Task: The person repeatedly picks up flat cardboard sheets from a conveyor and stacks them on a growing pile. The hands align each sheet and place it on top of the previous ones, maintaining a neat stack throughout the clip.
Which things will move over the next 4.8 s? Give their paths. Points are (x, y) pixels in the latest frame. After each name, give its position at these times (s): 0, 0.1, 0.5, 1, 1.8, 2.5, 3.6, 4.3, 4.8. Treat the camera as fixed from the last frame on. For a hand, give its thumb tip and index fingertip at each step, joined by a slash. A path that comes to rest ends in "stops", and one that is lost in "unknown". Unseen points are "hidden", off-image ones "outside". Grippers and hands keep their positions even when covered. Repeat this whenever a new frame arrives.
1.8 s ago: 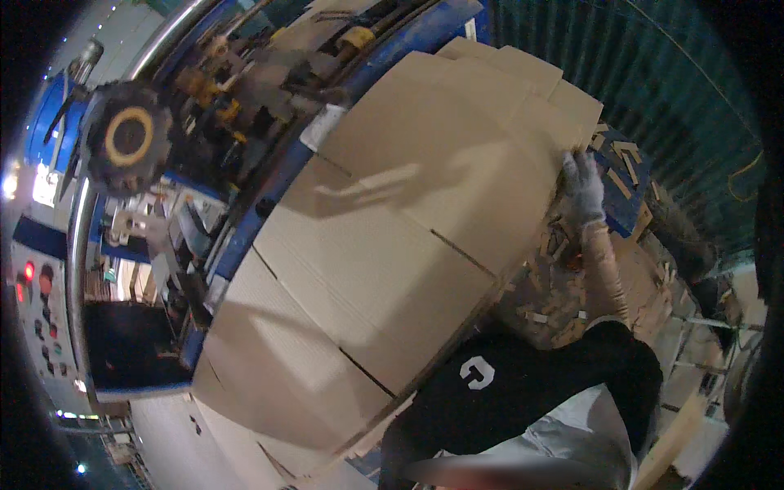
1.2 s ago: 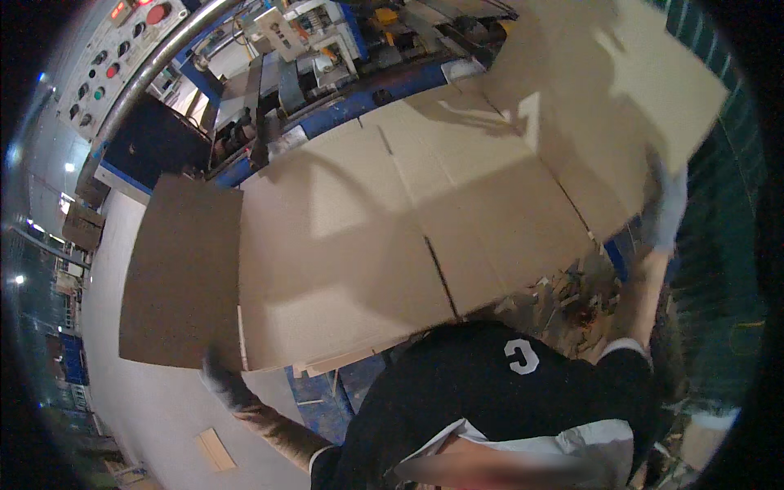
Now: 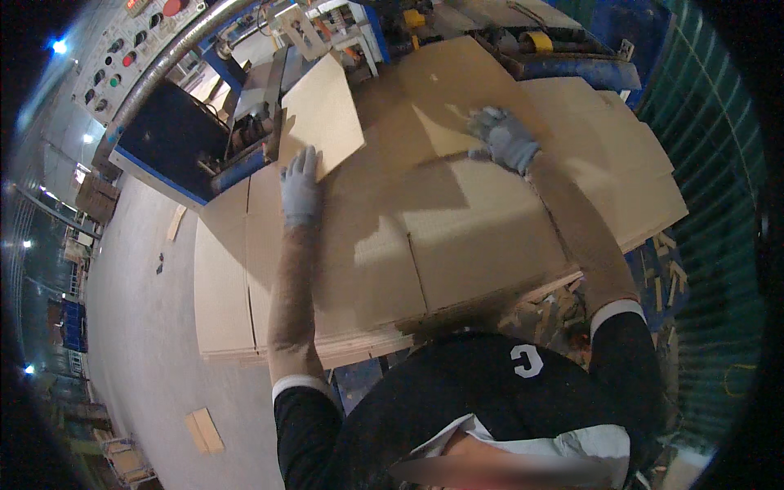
brown cardboard box blank: (392, 122) (386, 112) (384, 72) hidden hidden hidden hidden hidden hidden
brown cardboard box blank: (410, 227) (410, 227) (419, 207) (410, 205) (421, 205) (415, 159) hidden hidden hidden
brown cardboard box blank: hidden hidden hidden hidden (627, 172) (627, 172) (442, 208) (423, 224) (403, 152)
left hand: (321, 177)/(306, 149) (313, 172)/(293, 147) (217, 314)/(221, 331) (167, 342)/(166, 330) (341, 310)/(351, 281) (322, 250)/(320, 220) (195, 350)/(193, 343) (342, 328)/(352, 300) (341, 237)/(336, 202)
right hand: (474, 154)/(472, 121) (470, 143)/(470, 113) (621, 210)/(643, 204) (639, 188)/(647, 181) (521, 286)/(508, 266) (512, 213)/(511, 181) (646, 187)/(658, 183) (525, 307)/(507, 294) (496, 209)/(493, 169)

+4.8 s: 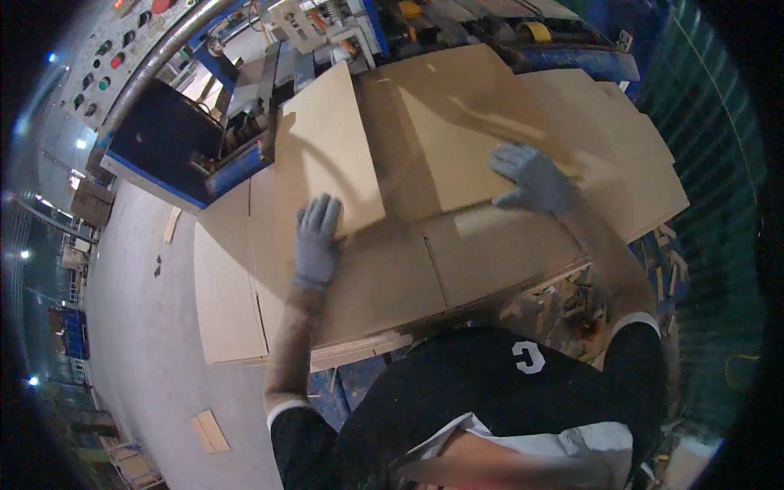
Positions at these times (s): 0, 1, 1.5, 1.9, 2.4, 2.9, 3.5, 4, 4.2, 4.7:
brown cardboard box blank: (404, 147) (301, 53) hidden hidden hidden hidden hidden hidden hidden hidden
brown cardboard box blank: (416, 257) (393, 216) (390, 214) (400, 207) (431, 222) (417, 159) (404, 45) hidden hidden hidden
brown cardboard box blank: hidden hidden hidden hidden (621, 160) (621, 160) (621, 160) (502, 171) (507, 192) (462, 229)
left hand: (342, 235)/(336, 199) (227, 324)/(222, 342) (176, 328)/(177, 319) (180, 328)/(181, 317) (350, 328)/(355, 303) (335, 264)/(337, 232) (267, 263)/(240, 263) (235, 316)/(214, 316) (231, 309)/(212, 306) (186, 341)/(180, 326)
right hand: (500, 203)/(496, 162) (630, 189)/(642, 181) (647, 176)/(661, 165) (659, 170)/(654, 155) (574, 293)/(560, 278) (540, 206)/(532, 171) (551, 92)/(564, 83) (655, 202)/(671, 202) (616, 219)/(642, 221) (663, 177)/(670, 162)

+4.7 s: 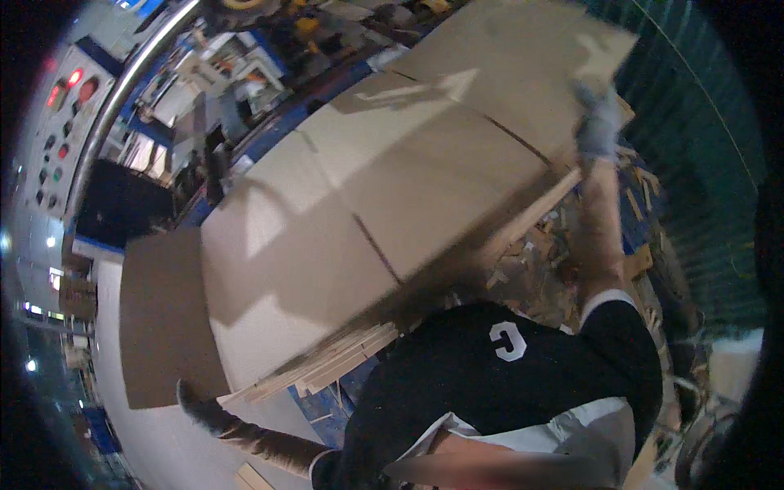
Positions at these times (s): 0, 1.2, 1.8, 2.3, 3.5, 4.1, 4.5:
brown cardboard box blank: (361, 202) (331, 88) hidden hidden hidden hidden hidden
brown cardboard box blank: hidden (386, 193) (394, 167) (383, 173) (345, 209) (355, 201) (347, 189)
left hand: (190, 391)/(181, 379) (253, 203)/(237, 194) (226, 368)/(231, 379) (183, 407)/(185, 411) (313, 326)/(314, 297) (232, 255)/(238, 260) (237, 242)/(234, 247)
right hand: (581, 91)/(586, 75) (396, 118)/(385, 95) (613, 113)/(626, 106) (562, 148)/(583, 131) (481, 234)/(460, 217) (474, 91)/(478, 97) (463, 86)/(471, 82)

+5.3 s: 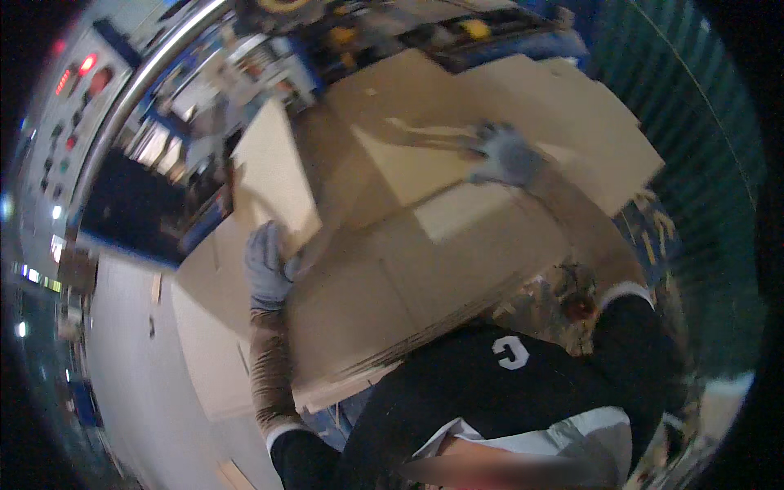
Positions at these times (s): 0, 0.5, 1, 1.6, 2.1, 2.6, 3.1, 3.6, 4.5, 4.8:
brown cardboard box blank: (361, 153) (354, 73) hidden hidden hidden hidden hidden hidden hidden hidden
brown cardboard box blank: (392, 257) (392, 257) (386, 230) (398, 251) (372, 205) (349, 114) hidden hidden hidden hidden
brown cardboard box blank: hidden hidden hidden (585, 142) (585, 142) (585, 142) (390, 247) (402, 285) (375, 218) (383, 212)
left hand: (299, 253)/(275, 224) (218, 350)/(211, 362) (207, 398)/(194, 394) (309, 375)/(299, 352) (312, 325)/(306, 293) (245, 278)/(217, 272) (208, 401)/(206, 408) (233, 407)/(231, 404) (324, 335)/(318, 304) (245, 266)/(249, 270)
right hand: (475, 179)/(465, 142) (582, 150)/(598, 147) (612, 158)/(627, 148) (535, 300)/(521, 289) (487, 234)/(475, 199) (494, 148)/(507, 118) (612, 168)/(621, 157) (697, 136)/(702, 110) (489, 200)/(481, 189) (516, 123)/(513, 115)

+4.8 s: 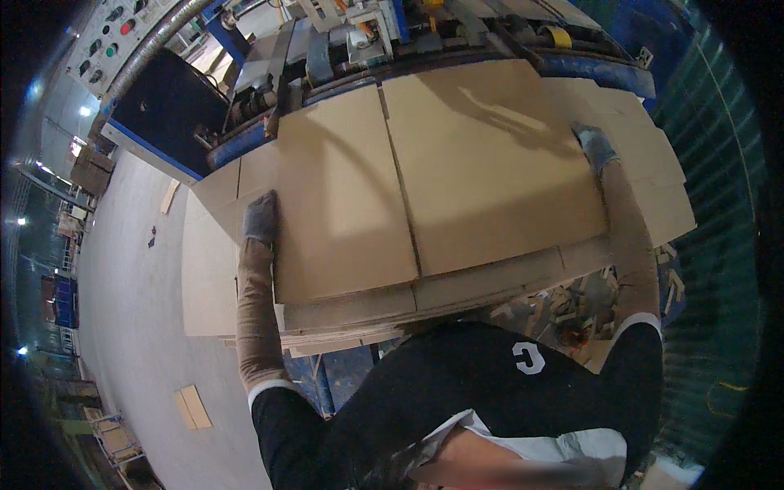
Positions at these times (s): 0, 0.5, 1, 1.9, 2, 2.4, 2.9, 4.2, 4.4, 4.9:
brown cardboard box blank: (429, 178) (425, 173) (412, 125) (314, 31) hidden hidden hidden hidden hidden hidden
brown cardboard box blank: (441, 288) (441, 288) (441, 288) (389, 209) (387, 209) (426, 245) (435, 198) (264, 43) (264, 43) hidden
brown cardboard box blank: hidden hidden hidden hidden hidden hidden (633, 172) (399, 208) (399, 212) (437, 204)
left hand: (273, 192)/(275, 197) (328, 233)/(302, 201) (335, 213)/(319, 181) (208, 301)/(206, 321) (200, 306)/(198, 321) (229, 320)/(222, 306) (321, 294)/(336, 267) (221, 303)/(213, 316) (205, 318)/(197, 318) (190, 294)/(188, 282)
right hand: (575, 137)/(574, 129) (572, 190)/(581, 161) (547, 193)/(543, 151) (650, 204)/(664, 201) (660, 207)/(670, 204) (662, 246)/(667, 221) (519, 279)/(512, 249) (631, 216)/(642, 202) (655, 211)/(660, 204) (671, 197)/(678, 183)

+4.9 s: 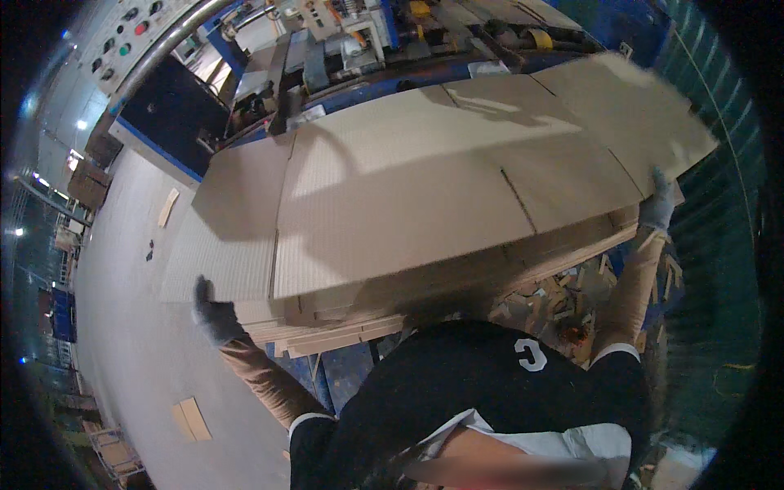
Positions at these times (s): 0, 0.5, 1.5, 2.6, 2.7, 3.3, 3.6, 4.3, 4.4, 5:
brown cardboard box blank: (429, 184) (435, 198) (397, 177) (406, 137) (407, 135) (384, 63) (384, 63) hidden hidden hidden
brown cardboard box blank: hidden (432, 269) (432, 269) (432, 269) (432, 269) (432, 269) (411, 200) (417, 191) (418, 193) (422, 199)
left hand: (192, 287)/(190, 277) (340, 298)/(345, 262) (290, 189)/(275, 190) (319, 228)/(311, 197) (316, 225)/(309, 194) (272, 196)/(243, 203) (219, 298)/(209, 322) (248, 300)/(240, 284) (243, 297)/(235, 282) (234, 300)/(224, 287)
right hand: (654, 173)/(659, 159) (590, 258)/(576, 242) (369, 142)/(370, 153) (541, 215)/(540, 164) (540, 213)/(539, 163) (570, 158)/(582, 137) (631, 222)/(638, 207) (657, 174)/(675, 180) (653, 189)/(661, 190) (650, 205)/(656, 185)

